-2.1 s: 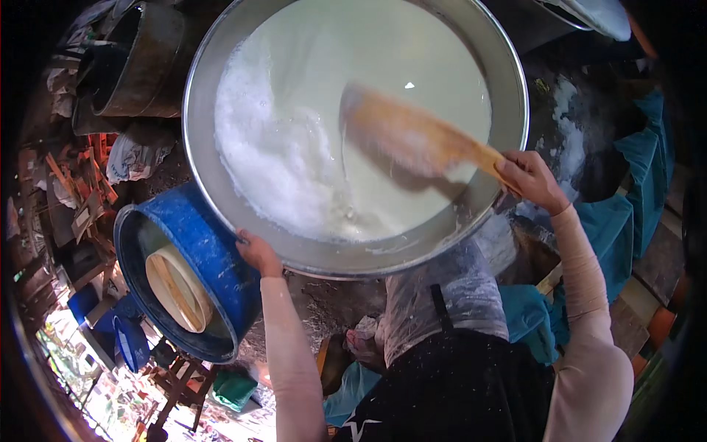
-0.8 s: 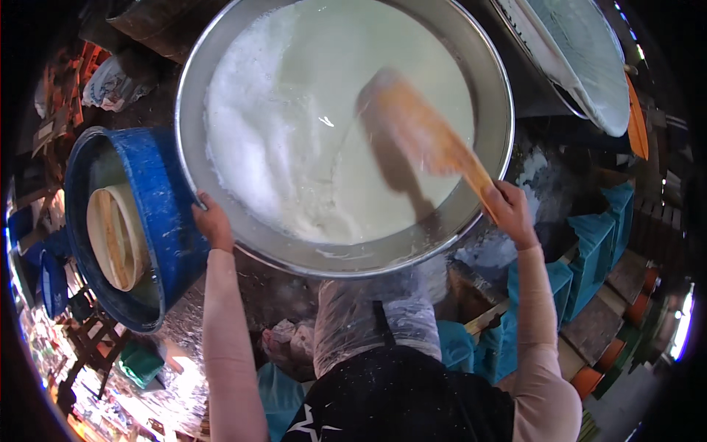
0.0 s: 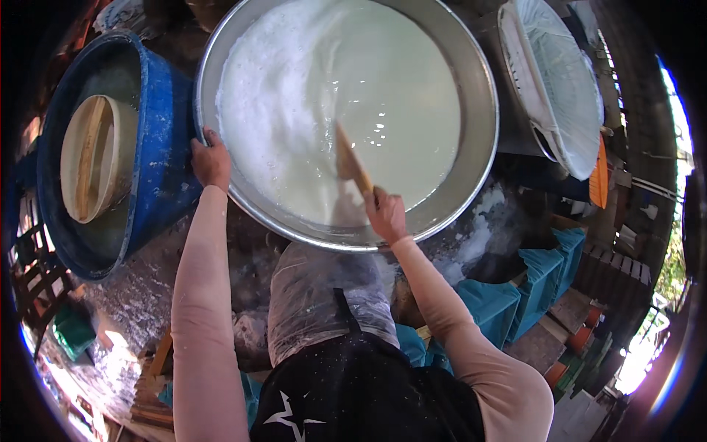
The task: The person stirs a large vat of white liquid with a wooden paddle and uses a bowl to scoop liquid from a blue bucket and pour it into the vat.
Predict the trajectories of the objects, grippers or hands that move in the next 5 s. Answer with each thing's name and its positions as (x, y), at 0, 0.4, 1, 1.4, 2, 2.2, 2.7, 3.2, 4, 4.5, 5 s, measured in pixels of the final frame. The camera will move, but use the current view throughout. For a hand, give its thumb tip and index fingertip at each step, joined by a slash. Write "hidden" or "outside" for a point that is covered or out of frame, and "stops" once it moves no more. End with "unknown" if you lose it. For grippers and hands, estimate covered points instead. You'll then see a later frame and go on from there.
wooden paddle: (349, 158) (381, 183) (385, 92) (341, 186) (431, 83) (406, 82) (343, 181) (435, 94) (338, 159) (361, 240) (166, 351)
left hand: (207, 125)/(203, 137) (193, 133)/(185, 143) (193, 136)/(181, 147) (204, 127)/(196, 137) (188, 142)/(183, 153) (193, 136)/(185, 146) (204, 126)/(198, 137) (187, 138)/(177, 148) (221, 112)/(217, 125) (305, 258)/(319, 252) (200, 328)/(210, 314)
right hand: (371, 189)/(374, 195) (446, 208)/(442, 224) (389, 114)/(388, 120) (369, 212)/(374, 217) (438, 119)/(433, 128) (410, 106)/(408, 113) (376, 216)/(381, 219) (444, 139)/(441, 143) (367, 183)/(373, 186) (450, 257)/(447, 246) (240, 343)/(184, 317)

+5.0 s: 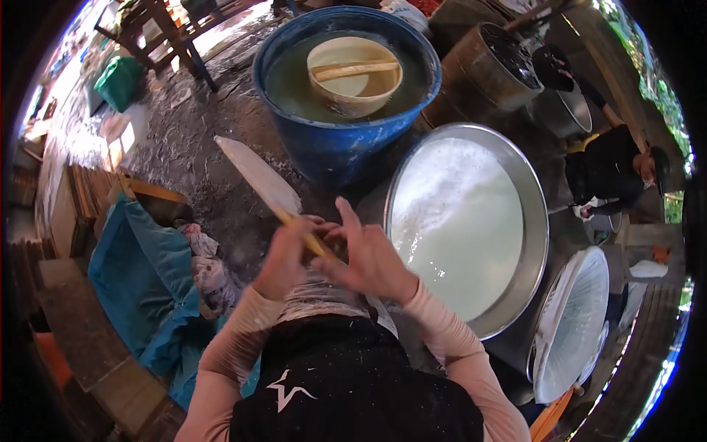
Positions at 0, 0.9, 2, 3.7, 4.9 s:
wooden paddle: (267, 186) (241, 63) (238, 71) hidden hidden
cream scoop bowl with wooden crossbar: (353, 75) (386, 91) (337, 106) (481, 272) (465, 262)
left hand: (307, 214)/(320, 218) (266, 88)/(257, 101) (264, 94)/(261, 101) (214, 113)/(213, 121) (222, 131)/(219, 119)
right hand: (334, 249)/(344, 195) (383, 82)/(392, 81) (338, 108)/(346, 108) (485, 279)/(489, 279) (474, 265)/(476, 264)

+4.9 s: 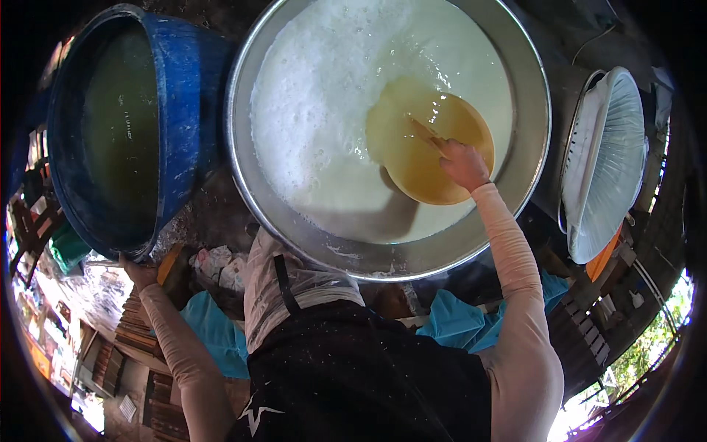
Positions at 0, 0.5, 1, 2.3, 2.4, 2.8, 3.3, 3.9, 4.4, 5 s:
wooden paddle: hidden hidden hidden (107, 274) (98, 279) (119, 181) (482, 161) (418, 133) (358, 227) (467, 130)
cream scoop bowl with wooden crossbar: (436, 148) (418, 157) (413, 168) (123, 135) (111, 163) (115, 176) stops
left hand: (137, 246)/(127, 239) (131, 230)/(136, 221) (133, 224)/(142, 217) (145, 275)/(140, 268) (138, 284)/(133, 271) (240, 276)/(230, 252) (243, 141)/(235, 135) (249, 141)/(240, 136) (256, 139)/(246, 137) (244, 143)/(240, 139)
right hand: (448, 156)/(452, 149) (419, 165)/(423, 159) (405, 168)/(408, 161) (113, 153)/(110, 138) (98, 200)/(93, 177) (243, 295)/(257, 264) (458, 191)/(446, 194) (409, 166)/(411, 172) (393, 266)/(400, 268) (458, 159)/(454, 166)

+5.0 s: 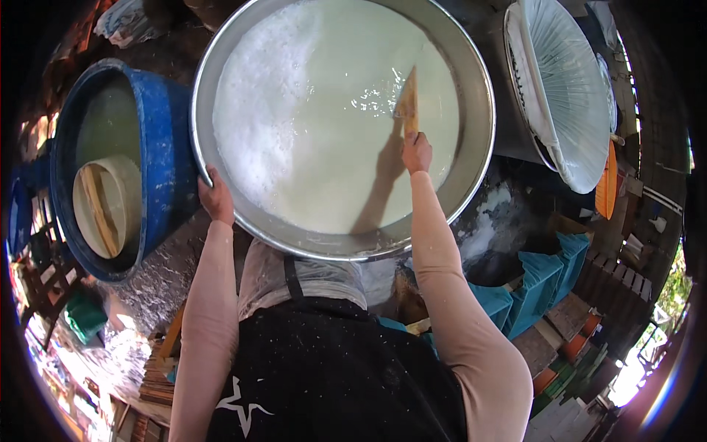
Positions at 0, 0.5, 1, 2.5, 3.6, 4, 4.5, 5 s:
wooden paddle: (409, 102) (346, 181) (432, 130) (438, 100) (368, 197) (415, 96) (360, 181) (374, 195)
left hand: (211, 163)/(210, 166) (224, 156)/(219, 159) (209, 168)/(205, 173) (210, 166)/(207, 169) (213, 164)/(210, 168) (209, 166)/(208, 170) (223, 153)/(222, 157) (214, 167)/(211, 169)
right hand: (411, 130)/(412, 139) (363, 212)/(371, 218) (440, 182)/(435, 194) (441, 144)/(438, 156) (419, 232)/(422, 242) (424, 132)/(423, 144) (381, 204)/(389, 208) (430, 225)/(431, 234)

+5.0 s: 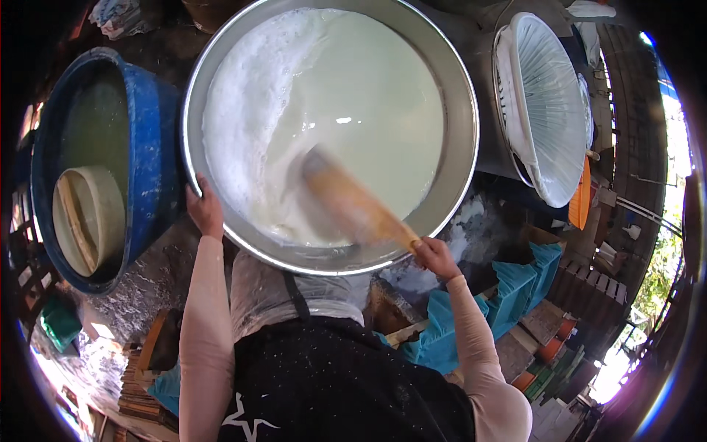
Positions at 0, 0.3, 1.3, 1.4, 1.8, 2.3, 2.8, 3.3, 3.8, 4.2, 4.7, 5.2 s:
wooden paddle: (359, 208) (412, 108) (332, 225) (362, 190) (397, 105) (339, 189) (374, 190) (387, 113) (331, 199) (394, 170) (388, 124) (330, 206)
left hand: (200, 172)/(195, 174) (197, 171)/(195, 172) (203, 171)/(198, 173) (201, 172)/(196, 174) (199, 171)/(197, 174) (209, 159)/(207, 163) (201, 174)/(198, 173) (200, 168)/(199, 172) (209, 162)/(208, 165) (202, 174)/(198, 175) (201, 168)/(200, 171) (209, 163)/(209, 167)
right hand: (414, 238)/(414, 247) (414, 144)/(411, 155) (389, 246)/(398, 251) (410, 233)/(412, 244) (405, 137)/(404, 149) (361, 216)/(368, 223) (422, 233)/(420, 246) (395, 141)/(395, 153) (361, 230)/(369, 235) (427, 221)/(424, 233) (396, 148)/(396, 159) (360, 233)/(369, 239)

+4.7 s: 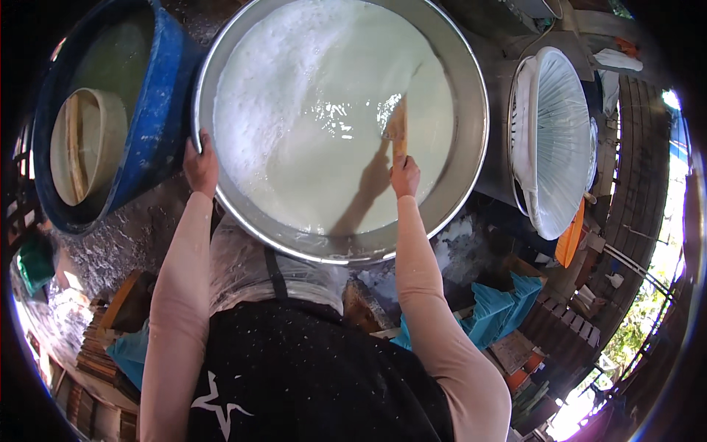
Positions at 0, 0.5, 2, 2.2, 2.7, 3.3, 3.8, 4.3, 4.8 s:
wooden paddle: (398, 125) (325, 193) (315, 209) (371, 179) (399, 107) (317, 202) (435, 126) (364, 133) (318, 210)
left hand: (206, 128)/(204, 133) (215, 125)/(213, 130) (210, 129)/(207, 132) (202, 135)/(195, 138) (203, 131)/(198, 134) (213, 129)/(211, 131) (197, 137)/(190, 138) (210, 125)/(207, 130) (210, 129)/(206, 133)
right hand: (401, 150)/(399, 162) (351, 226)/(358, 234) (350, 240)/(355, 246) (407, 231)/(401, 244) (402, 137)/(399, 150) (349, 235)/(357, 241) (430, 171)/(428, 179) (369, 165)/(371, 176) (356, 242)/(364, 244)

